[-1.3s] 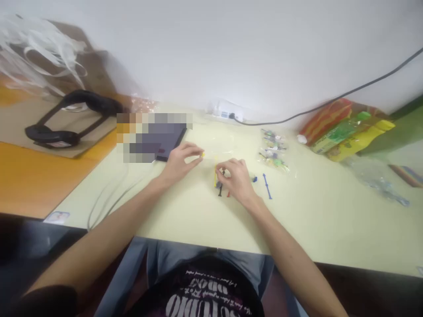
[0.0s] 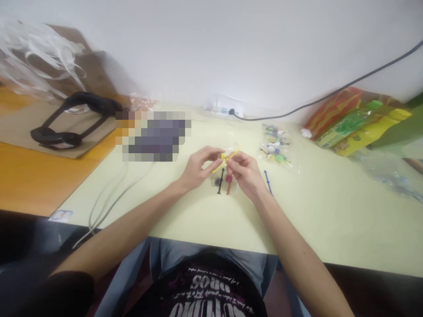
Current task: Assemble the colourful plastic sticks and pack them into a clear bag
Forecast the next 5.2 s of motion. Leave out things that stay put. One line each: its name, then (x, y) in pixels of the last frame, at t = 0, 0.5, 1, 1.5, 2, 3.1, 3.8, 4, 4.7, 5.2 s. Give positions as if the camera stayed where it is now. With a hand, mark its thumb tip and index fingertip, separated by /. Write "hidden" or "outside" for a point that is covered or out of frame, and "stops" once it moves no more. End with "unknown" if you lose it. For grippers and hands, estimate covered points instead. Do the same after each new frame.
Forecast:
yellow plastic stick: (223, 163) (222, 163) (222, 167) (222, 170) (222, 172) (207, 175) (202, 179) stops
small yellow connector: (223, 158) (223, 160) (223, 164) (222, 167) (222, 167) (210, 170) (210, 172) hidden hidden hidden
small black connector: (217, 182) (217, 182) (217, 182) (217, 182) (217, 182) (217, 181) (213, 163) (214, 167) (213, 171) (212, 171)
left hand: (223, 162)/(225, 154) (222, 164)/(222, 158) (222, 169)/(222, 162) (222, 172)/(223, 166) (221, 173)/(223, 166) (211, 179)/(216, 165) (217, 169)/(220, 161) (217, 172)/(219, 165) (218, 178)/(219, 171) (218, 178)/(216, 172)
right hand: (227, 162)/(228, 160) (225, 163)/(228, 162) (224, 166)/(229, 166) (222, 169)/(228, 168) (221, 169)/(227, 168) (219, 185)/(216, 183) (221, 172)/(222, 175) (221, 178)/(222, 179) (220, 178)/(221, 181) (219, 178)/(218, 182)

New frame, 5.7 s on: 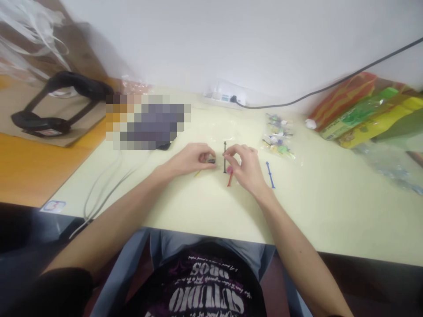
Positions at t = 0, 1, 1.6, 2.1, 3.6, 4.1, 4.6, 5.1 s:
black plastic stick: (225, 158) (233, 152) (229, 151) (225, 154) stops
small black connector: (211, 160) (217, 153) (219, 156) stops
left hand: (217, 167)/(215, 160) (221, 162)/(219, 151) stops
right hand: (227, 156)/(225, 159) (228, 152)/(235, 152) (226, 153)/(231, 153) (224, 157)/(227, 157) stops

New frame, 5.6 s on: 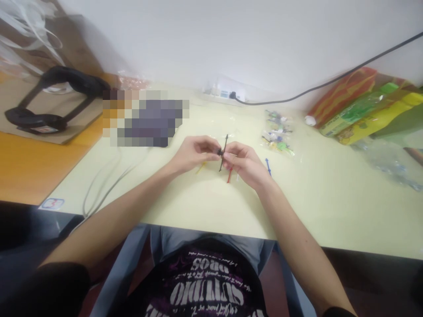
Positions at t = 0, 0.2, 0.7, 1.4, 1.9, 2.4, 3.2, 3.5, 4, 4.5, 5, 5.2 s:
yellow plastic stick: (201, 166) (201, 166) (201, 166) (201, 166) (201, 166) (201, 166) (201, 166) (201, 166) (201, 166) (209, 159) (208, 162) (208, 162)
black plastic stick: (223, 153) (224, 153) (224, 153) (223, 154) (222, 153) (216, 159) (215, 162) (215, 163) (216, 162) (215, 159) (214, 166) (214, 165)
small black connector: (220, 152) (220, 152) (221, 153) (221, 154) (220, 153) (216, 157) (215, 158) (215, 159) (215, 159) (213, 157) (215, 164) (215, 164)
left hand: (221, 161)/(219, 150) (221, 160)/(219, 150) (220, 161)/(220, 150) (220, 162)/(219, 151) (222, 161)/(220, 151) (218, 164)/(218, 155) (217, 165)/(219, 156) (218, 168)/(220, 157) (211, 159)/(213, 153) (208, 154)/(211, 148) (206, 160)/(213, 153) (210, 163)/(215, 152)
right hand: (222, 155)/(225, 155) (222, 155)/(225, 155) (223, 155)/(226, 155) (222, 157)/(227, 155) (221, 155)/(227, 156) (243, 143)/(247, 147) (230, 170)/(229, 162) (227, 169)/(225, 170) (230, 167)/(227, 168) (232, 166)/(228, 167) (233, 164)/(228, 166) (233, 164)/(223, 163)

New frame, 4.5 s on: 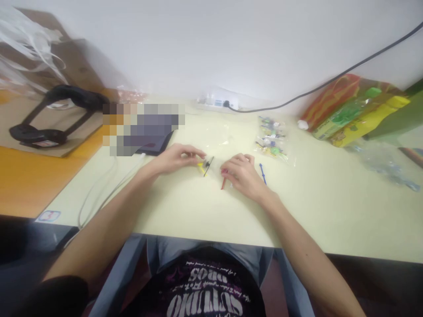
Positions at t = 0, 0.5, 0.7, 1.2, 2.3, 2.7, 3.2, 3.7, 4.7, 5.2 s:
black plastic stick: (209, 166) (208, 173) (208, 173) (203, 171) stops
red plastic stick: (224, 180) (224, 180) (224, 180) (224, 180) (224, 180) (224, 180) (222, 175) (220, 170) (217, 153) (214, 151)
small red connector: (225, 171) (224, 171) (223, 169) (219, 165) (225, 158) (216, 164) (213, 159) (207, 148) (216, 154) (214, 153)
left hand: (201, 162)/(205, 156) (200, 168)/(207, 161) (204, 171)/(209, 160) (204, 171)/(207, 167) (213, 168)/(219, 148) (214, 168)/(218, 164) (212, 164)/(215, 159) (209, 155)/(209, 147) (217, 163)/(218, 155) (217, 160)/(214, 153)
right hand: (225, 173)/(221, 174) (226, 171)/(221, 173) (226, 171)/(217, 170) (222, 179)/(214, 173) (223, 161)/(227, 146) (220, 170)/(217, 162) (220, 186)/(219, 188) (217, 171)/(212, 176) (229, 164)/(227, 166) (223, 168)/(221, 172)

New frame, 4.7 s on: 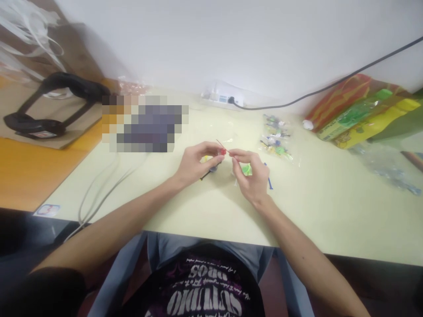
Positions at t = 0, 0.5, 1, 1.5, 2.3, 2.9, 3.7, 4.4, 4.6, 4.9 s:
red plastic stick: (225, 150) (222, 148) (222, 147) (221, 148) (223, 148) (222, 148) (228, 148) (226, 148) (228, 163) (224, 171)
small red connector: (223, 151) (221, 150) (221, 150) (220, 150) (222, 152) (221, 151) (221, 151) (224, 146) (225, 159) (222, 168)
left hand: (224, 160)/(224, 152) (224, 158)/(221, 151) (223, 158)/(220, 150) (223, 157)/(219, 151) (225, 160)/(221, 153) (225, 158)/(222, 151) (224, 158)/(222, 151) (227, 152)/(225, 145) (227, 165)/(229, 156) (222, 173)/(227, 170)
right hand: (236, 161)/(235, 164) (230, 166)/(228, 170) (231, 166)/(226, 169) (233, 165)/(227, 170) (232, 165)/(228, 170) (231, 166)/(225, 168) (237, 162)/(236, 168) (226, 166)/(228, 166) (245, 161)/(244, 158) (250, 155)/(248, 161)

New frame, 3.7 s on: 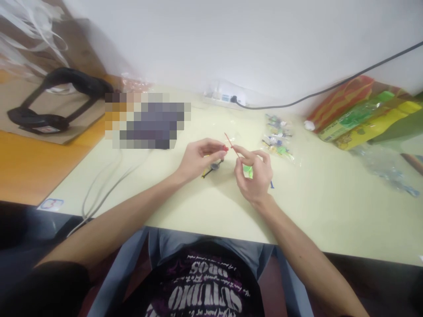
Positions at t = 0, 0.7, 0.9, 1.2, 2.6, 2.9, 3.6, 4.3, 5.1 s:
red plastic stick: (232, 145) (230, 146) (231, 161) (227, 170) (223, 171) stops
small red connector: (225, 149) (228, 144) (228, 157) (225, 166) (222, 167) stops
small white connector: hidden hidden (238, 171) (238, 171) (235, 171) (232, 167) (225, 158) (218, 149) (219, 148)
left hand: (228, 156)/(225, 149) (230, 150)/(228, 143) (229, 163)/(232, 155) (225, 171)/(229, 169) (228, 170)/(234, 162) (229, 175)/(241, 163) (225, 160)/(232, 155) (220, 150)/(223, 145) (222, 152)/(222, 148)
right hand: (240, 160)/(239, 166) (229, 164)/(232, 164) (248, 159)/(247, 156) (252, 154)/(250, 159) (234, 174)/(236, 172) (232, 166)/(233, 170) (234, 163)/(233, 165) (235, 171)/(238, 171) (238, 168)/(238, 171)

